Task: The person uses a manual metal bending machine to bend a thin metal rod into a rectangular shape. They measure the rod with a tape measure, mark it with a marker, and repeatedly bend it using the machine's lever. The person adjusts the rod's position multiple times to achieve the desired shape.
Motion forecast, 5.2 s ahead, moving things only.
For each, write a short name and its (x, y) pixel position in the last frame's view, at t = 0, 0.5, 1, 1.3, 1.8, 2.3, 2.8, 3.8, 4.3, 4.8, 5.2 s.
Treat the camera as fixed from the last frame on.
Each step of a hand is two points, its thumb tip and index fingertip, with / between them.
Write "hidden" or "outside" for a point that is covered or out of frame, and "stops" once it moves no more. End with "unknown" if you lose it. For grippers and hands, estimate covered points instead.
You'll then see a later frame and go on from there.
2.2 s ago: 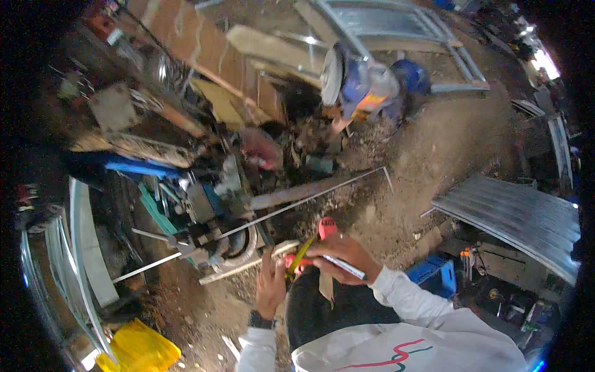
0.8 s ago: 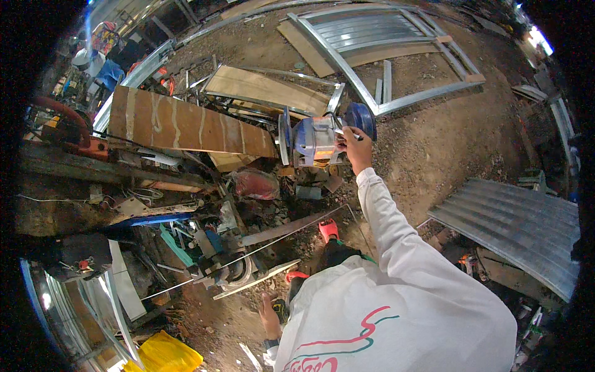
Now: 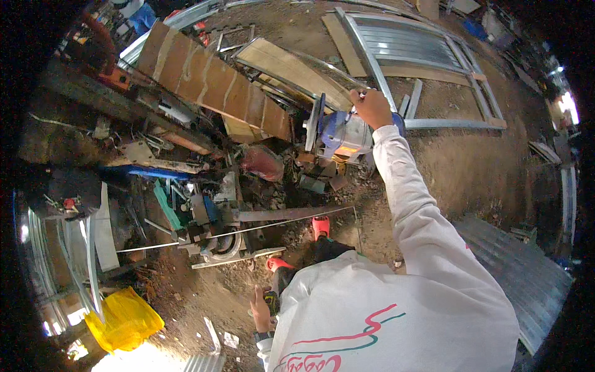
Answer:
yellow and black tape measure: (271, 301) (272, 303) (270, 302) (271, 273) (342, 122) (349, 125) (363, 125) hidden hidden hidden hidden
white marker pen: (357, 102) (358, 100) (363, 115) (370, 125) (358, 138) hidden hidden hidden hidden hidden hidden
thin metal rod: (242, 230) (242, 230) (242, 230) (242, 230) (242, 230) (242, 230) (215, 235) (212, 236) (212, 237) (192, 240) (177, 245)
round steel clamp handle: (160, 228) (160, 228) (160, 228) (160, 228) (160, 228) (160, 228) (160, 228) (164, 227) (167, 250) (169, 246) (169, 246)
left hand: (256, 287)/(269, 290) (257, 287)/(270, 290) (259, 285)/(268, 287) (261, 270)/(270, 265) (363, 127)/(337, 110) (373, 128)/(345, 103) (240, 256)/(239, 252) (138, 220)/(143, 218) (173, 251)/(174, 246) (173, 246)/(172, 243) (146, 254)/(145, 251)
right hand: (353, 91)/(362, 98) (352, 91)/(361, 97) (358, 105)/(360, 111) (360, 121)/(365, 114) (350, 149)/(358, 130) (373, 163)/(376, 159) (334, 213)/(337, 207) (335, 209)/(339, 204) (336, 210)/(340, 205) (384, 204)/(394, 195) (336, 214)/(346, 210)

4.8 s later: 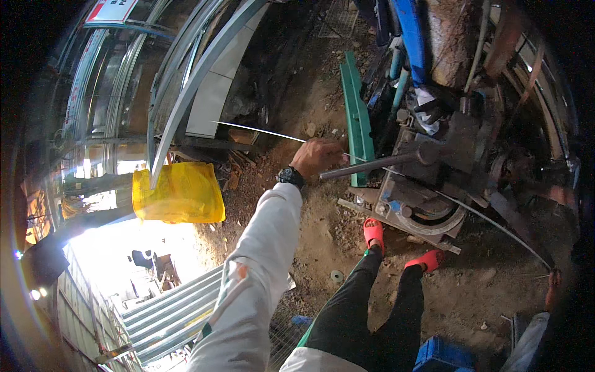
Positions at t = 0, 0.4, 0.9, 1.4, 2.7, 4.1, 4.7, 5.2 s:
thin metal rod: (400, 174) (360, 160) (395, 172) (407, 179) (391, 178) (380, 182) (372, 176) (363, 167)
left hand: (341, 158)/(340, 152) (283, 144)/(283, 137) (330, 155)/(333, 145) (362, 168)/(370, 149) (365, 175)/(368, 160) (360, 171)/(354, 155) (351, 171)/(357, 151) (333, 161)/(349, 156)
right hand: (555, 283)/(562, 279) (540, 266)/(540, 264) (512, 233)/(510, 242) (515, 231)/(513, 239) (509, 154)/(519, 144) (448, 95)/(459, 82) (460, 93)/(461, 88) (470, 109)/(471, 100)

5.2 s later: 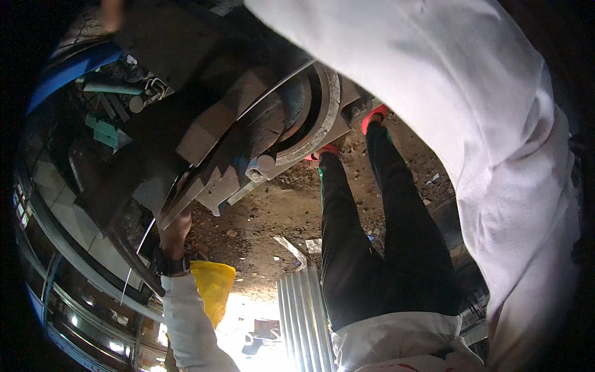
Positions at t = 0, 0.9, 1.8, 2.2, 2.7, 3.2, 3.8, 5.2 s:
thin metal rod: (221, 138) (234, 147) (223, 124) (229, 124) (238, 113) (254, 100) (226, 131) (243, 102)
round steel clamp handle: (125, 246) (125, 246) (152, 135) (51, 116) (101, 73) (102, 60) stops
left hand: (183, 199)/(180, 181) (191, 196)/(180, 182) (194, 178)/(187, 168) (197, 182)/(190, 169) (197, 179)/(188, 162) (198, 172)/(186, 160) (187, 181)/(186, 163) (186, 171)/(175, 158)
right hand: outside outside (245, 105)/(237, 66) unknown

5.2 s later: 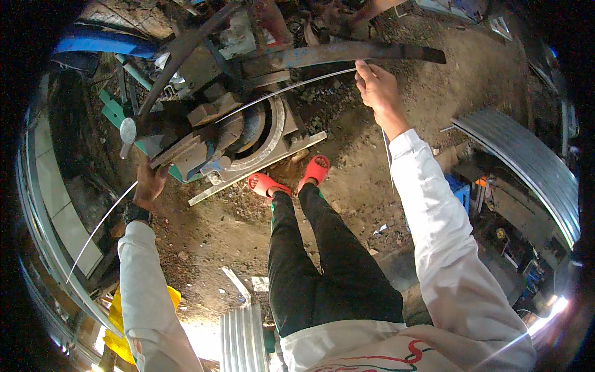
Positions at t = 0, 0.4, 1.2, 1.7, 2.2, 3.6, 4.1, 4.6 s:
thin metal rod: (221, 119) (219, 120) (216, 124) (217, 120) (221, 119) (226, 136) (225, 126) (224, 128)
long flat bending lever: (349, 51) (349, 51) (349, 52) (348, 64) (362, 116) (284, 207) (303, 206) (285, 193)
left hand: (164, 165)/(158, 153) (164, 165)/(160, 152) (162, 163)/(160, 153) (165, 162)/(165, 151) (170, 155)/(166, 146) (167, 130)/(167, 135) (168, 130)/(169, 135) (172, 128)/(176, 128)
right hand: (357, 60)/(353, 77) (356, 58)/(356, 74) (415, 52)/(416, 52) (420, 60)/(425, 60) (425, 146)/(431, 140) (309, 271)/(310, 270) (333, 256)/(334, 250) (310, 266)/(312, 260)

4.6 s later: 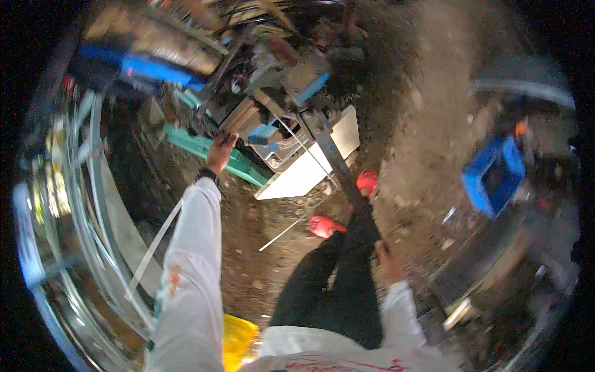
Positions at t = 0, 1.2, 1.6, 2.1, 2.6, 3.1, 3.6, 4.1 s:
thin metal rod: (275, 119) (240, 132) (242, 132) (228, 138) (228, 138) (228, 138) (229, 133) (231, 133)
long flat bending lever: (344, 177) (366, 172) (366, 176) (394, 137) (392, 113) (386, 98) stops
round steel clamp handle: (223, 70) (223, 70) (223, 70) (223, 70) (223, 70) (223, 70) (242, 61) (265, 65)
left hand: (235, 132)/(238, 135) (187, 207)/(184, 205) (188, 205)/(184, 204) (198, 214)/(184, 207) (321, 289)/(322, 288) (339, 243)/(347, 236) (347, 202)/(350, 195) (343, 204)/(349, 196)
right hand: (382, 241)/(385, 239) (375, 246)/(388, 241) (376, 247)/(390, 241) (436, 193)/(442, 186) (447, 145)/(448, 130) (366, 50)/(370, 54) (271, 31)/(277, 35) (276, 33)/(287, 32)

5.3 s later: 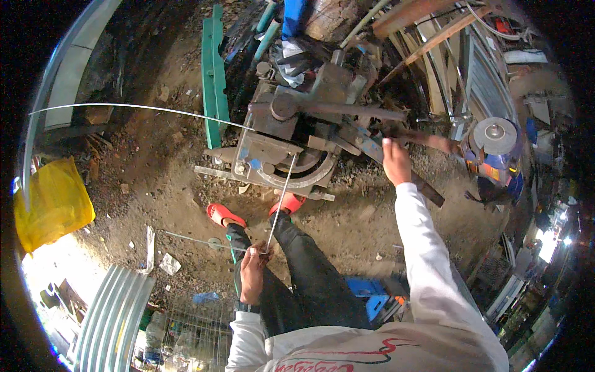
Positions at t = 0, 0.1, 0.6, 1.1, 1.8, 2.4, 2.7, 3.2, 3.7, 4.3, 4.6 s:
thin metal rod: (251, 129) (254, 130) (250, 130) (247, 130) (247, 124) (285, 134) (297, 141) (316, 150) (307, 149) (304, 145) (303, 145)
round steel clamp handle: (349, 110) (349, 110) (343, 113) (313, 152) (289, 165) (289, 165) (281, 168) (278, 157) (295, 166) (310, 168) (310, 168)
left hand: (252, 248)/(263, 243) (252, 249)/(263, 243) (252, 248)/(264, 245) (251, 247)/(263, 244) (250, 258)/(261, 254) (150, 200)/(164, 195) (240, 181)/(257, 176) (237, 179)/(248, 186) (261, 198)/(265, 187) (201, 109)/(196, 106) (199, 115)/(191, 112)
right hand: (390, 142)/(388, 139) (409, 128)/(394, 123) (421, 93)/(394, 103) (392, 171)/(377, 197) (302, 172)/(294, 185) (392, 197)/(382, 206) (379, 201)/(368, 211) (377, 199)/(365, 209) (378, 200)/(368, 207) (390, 208)/(379, 218) (397, 205)/(388, 216)

